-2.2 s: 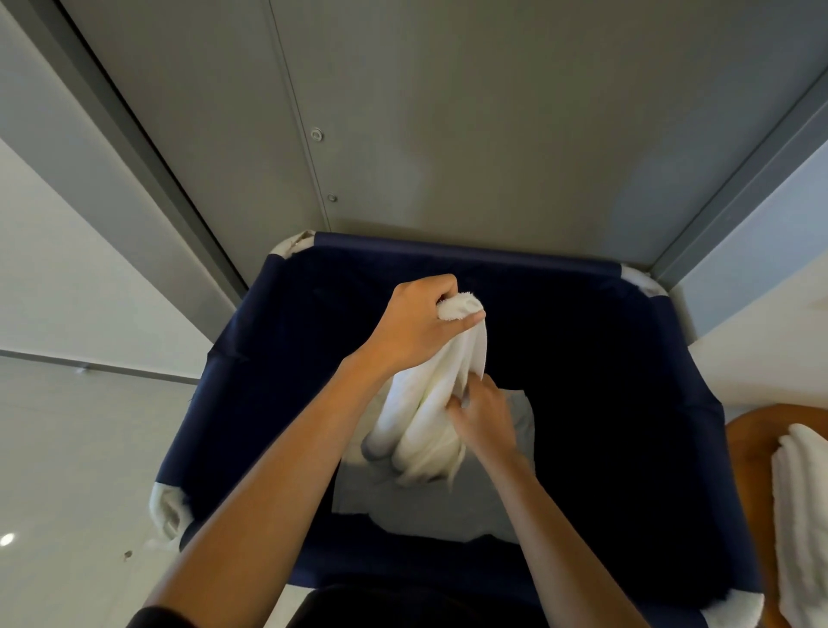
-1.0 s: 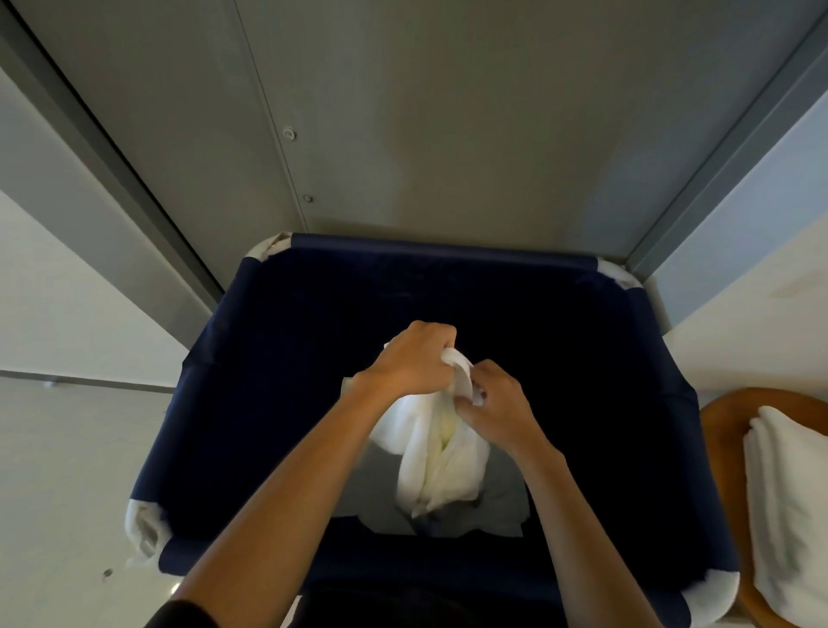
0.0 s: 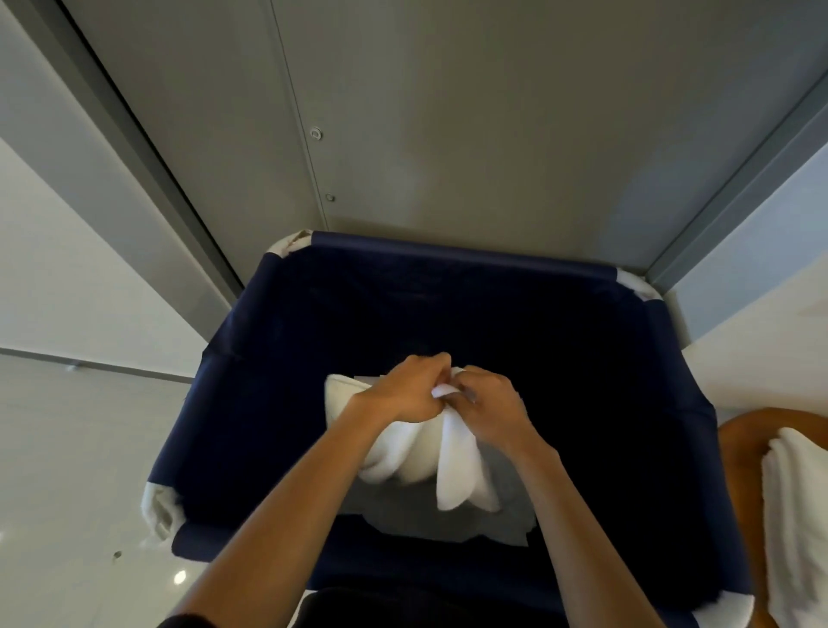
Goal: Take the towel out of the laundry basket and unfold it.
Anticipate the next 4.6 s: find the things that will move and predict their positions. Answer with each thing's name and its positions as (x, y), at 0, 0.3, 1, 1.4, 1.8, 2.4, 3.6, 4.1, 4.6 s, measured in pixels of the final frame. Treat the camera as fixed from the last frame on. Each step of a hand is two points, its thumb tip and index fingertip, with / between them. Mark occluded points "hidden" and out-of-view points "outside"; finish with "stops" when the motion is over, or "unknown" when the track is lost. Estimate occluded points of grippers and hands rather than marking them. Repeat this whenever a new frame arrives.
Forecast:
white towel: (442, 447) (446, 443) (447, 433) (430, 424) (442, 427) (463, 433) (490, 407) (446, 437) (440, 422)
left hand: (443, 402)/(444, 389) (430, 361)/(441, 368) (435, 382)/(433, 375) (416, 370)/(416, 364) (409, 376)/(409, 372) (451, 409)/(458, 406) (433, 435)/(435, 429) (458, 362)/(457, 376) (417, 409)/(425, 389)
right hand: (440, 388)/(443, 398) (461, 404)/(474, 409) (477, 413)/(481, 412) (461, 425)/(466, 417) (490, 402)/(493, 401) (505, 366)/(499, 364) (562, 322)/(561, 313) (478, 386)/(471, 384) (492, 367)/(493, 367)

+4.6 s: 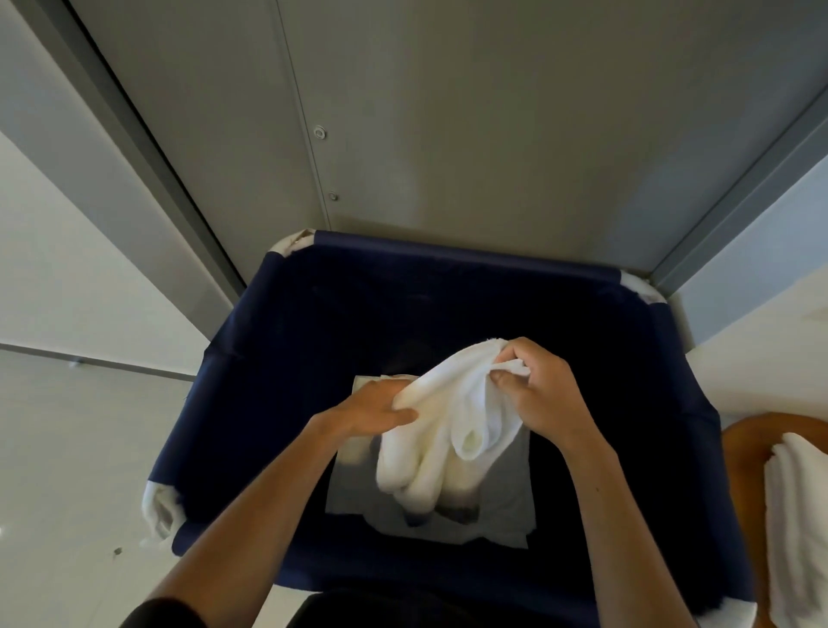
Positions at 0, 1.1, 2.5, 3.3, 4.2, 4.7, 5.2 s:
white towel: (442, 425) (438, 422) (447, 410) (443, 400) (440, 398) (439, 416) (522, 401)
left hand: (420, 411)/(428, 391) (397, 372)/(395, 390) (375, 410)/(377, 382) (345, 334)/(337, 335) (353, 346)/(341, 305) (358, 340)/(365, 322) (421, 275)/(421, 265)
right hand: (495, 370)/(497, 370) (516, 379)/(513, 382) (503, 359)/(498, 353) (569, 372)/(559, 359) (556, 376)/(578, 348) (577, 415)/(586, 394) (743, 392)/(738, 393)

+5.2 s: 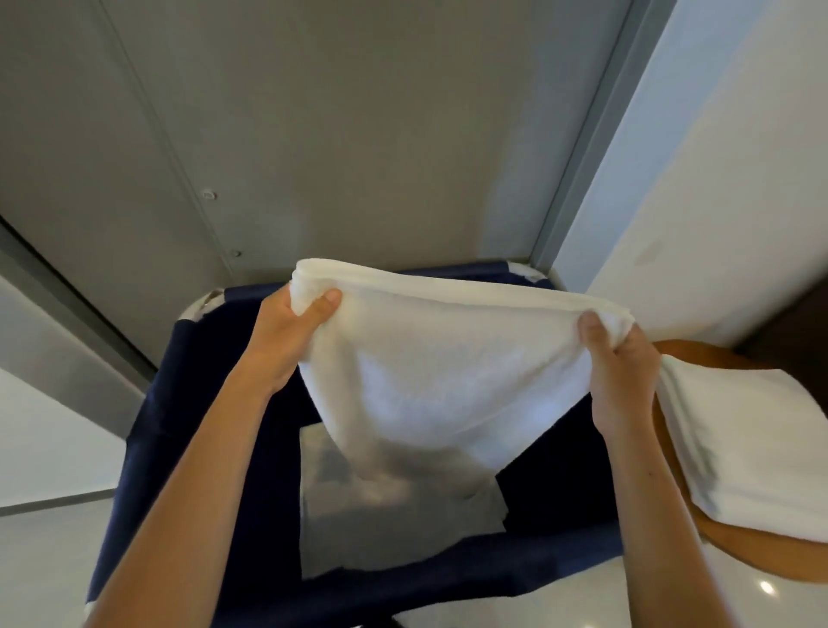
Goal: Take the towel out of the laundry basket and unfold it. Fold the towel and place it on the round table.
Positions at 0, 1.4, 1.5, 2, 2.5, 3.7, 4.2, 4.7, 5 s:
white towel: (446, 369) outside outside outside outside outside (793, 403) (776, 413) (785, 424)
left hand: (337, 290)/(335, 282) outside outside outside outside outside (721, 378)/(709, 377) (723, 425)/(697, 421) (745, 446)/(724, 442)
right hand: (589, 313)/(586, 314) outside outside outside outside outside outside outside outside

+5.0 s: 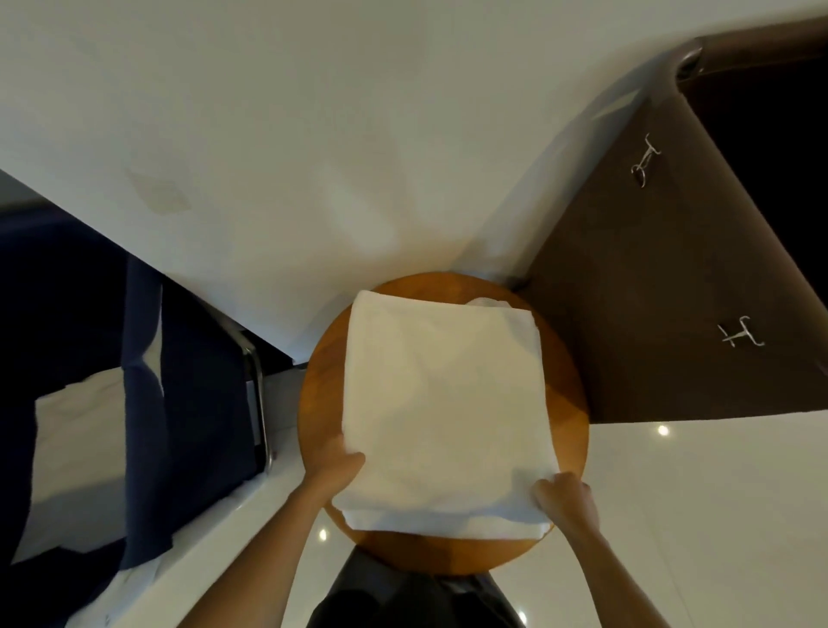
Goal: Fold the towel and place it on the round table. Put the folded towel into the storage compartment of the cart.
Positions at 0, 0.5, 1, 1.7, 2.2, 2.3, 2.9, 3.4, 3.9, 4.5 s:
white towel: (444, 412) (444, 410) (443, 409) (451, 410) (494, 449) (510, 461) (627, 579) outside outside outside
stack of folded white towels: (446, 528) (446, 528) (450, 532) (453, 535) (515, 599) (544, 620) outside outside outside outside
left hand: (361, 455)/(358, 441) (377, 426)/(338, 423) (389, 413)/(353, 419) (411, 426)/(375, 416) (438, 472)/(386, 465) (458, 493)/(405, 486) outside outside outside outside
right hand: (544, 483)/(547, 489) (506, 439)/(539, 428) (495, 427)/(527, 419) (489, 425)/(525, 415) (548, 461)/(582, 433) (569, 477)/(598, 438) (703, 566)/(692, 502) outside outside outside

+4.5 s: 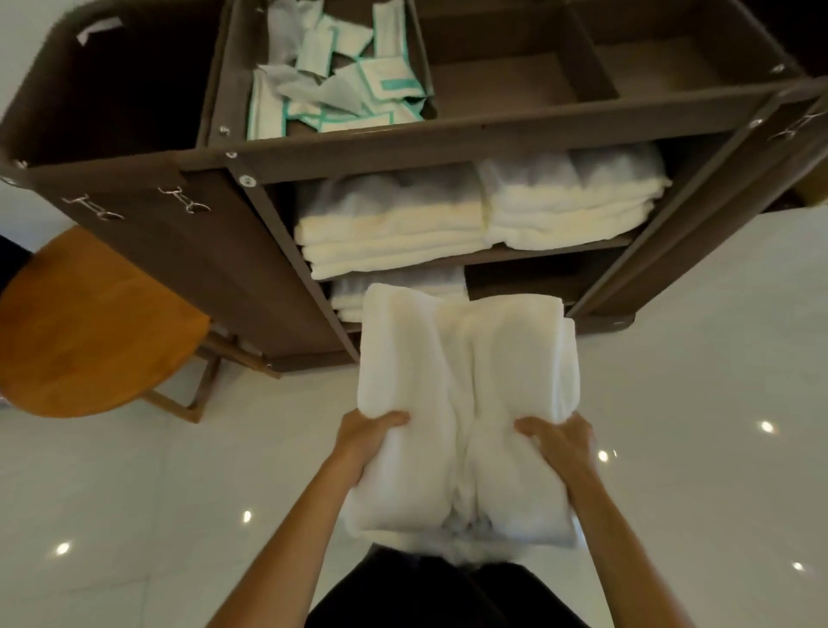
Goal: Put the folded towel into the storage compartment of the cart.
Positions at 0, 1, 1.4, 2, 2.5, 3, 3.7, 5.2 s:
white towel: (463, 412) (544, 318) (541, 298) (523, 275) (526, 276) (527, 276) (523, 266) (532, 279)
stack of folded white towels: (459, 544) (548, 389) (544, 351) (525, 330) (525, 322) (523, 322) (521, 302) (531, 302)
left hand: (410, 412)/(389, 410) (510, 320)/(488, 322) (512, 288)/(495, 290) (495, 260)/(470, 259) (490, 275)/(465, 272) (486, 286)/(462, 287) (486, 268)/(469, 259) (511, 403)/(505, 404)
right hand: (516, 421)/(543, 419) (573, 315)/(590, 311) (565, 286)/(583, 284) (551, 257)/(561, 252) (571, 278)/(575, 271) (568, 292)/(581, 284) (567, 267)/(577, 246) (556, 372)/(550, 374)

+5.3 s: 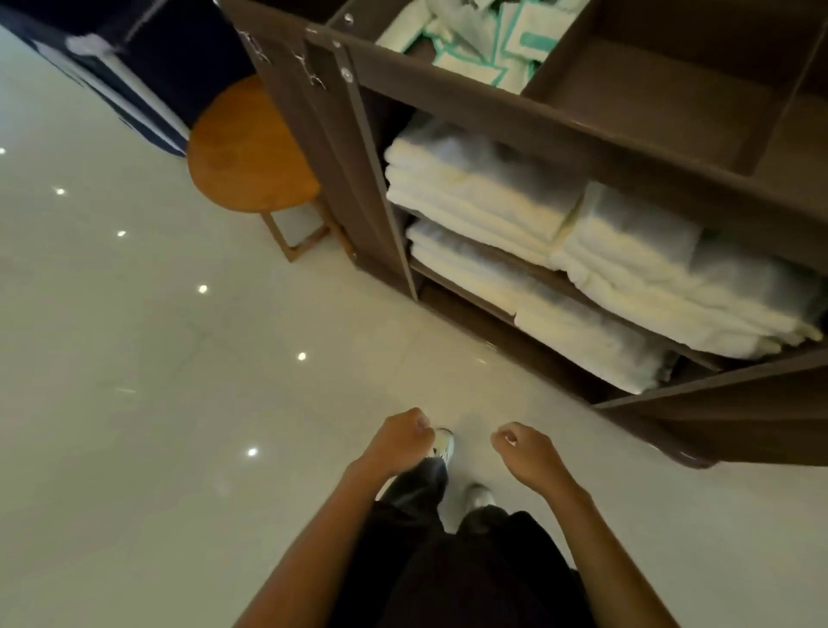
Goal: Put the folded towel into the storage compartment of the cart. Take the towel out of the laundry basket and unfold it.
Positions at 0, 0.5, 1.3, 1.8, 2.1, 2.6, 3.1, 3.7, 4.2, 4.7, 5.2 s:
left hand: (426, 428)/(428, 429) (340, 487)/(345, 487) (134, 419)/(146, 421) (93, 285)/(105, 292) (62, 261)/(74, 269) outside outside outside outside outside (101, 42)/(97, 44)
right hand: (494, 433)/(496, 430) (417, 431)/(423, 424) (213, 348)/(229, 345) (188, 244)/(201, 249) (138, 209)/(154, 214) (61, 163)/(78, 169) (27, 100)/(37, 108) (5, 41)/(14, 49) outside/(12, 4) outside/(70, 7) (147, 57)/(150, 63)

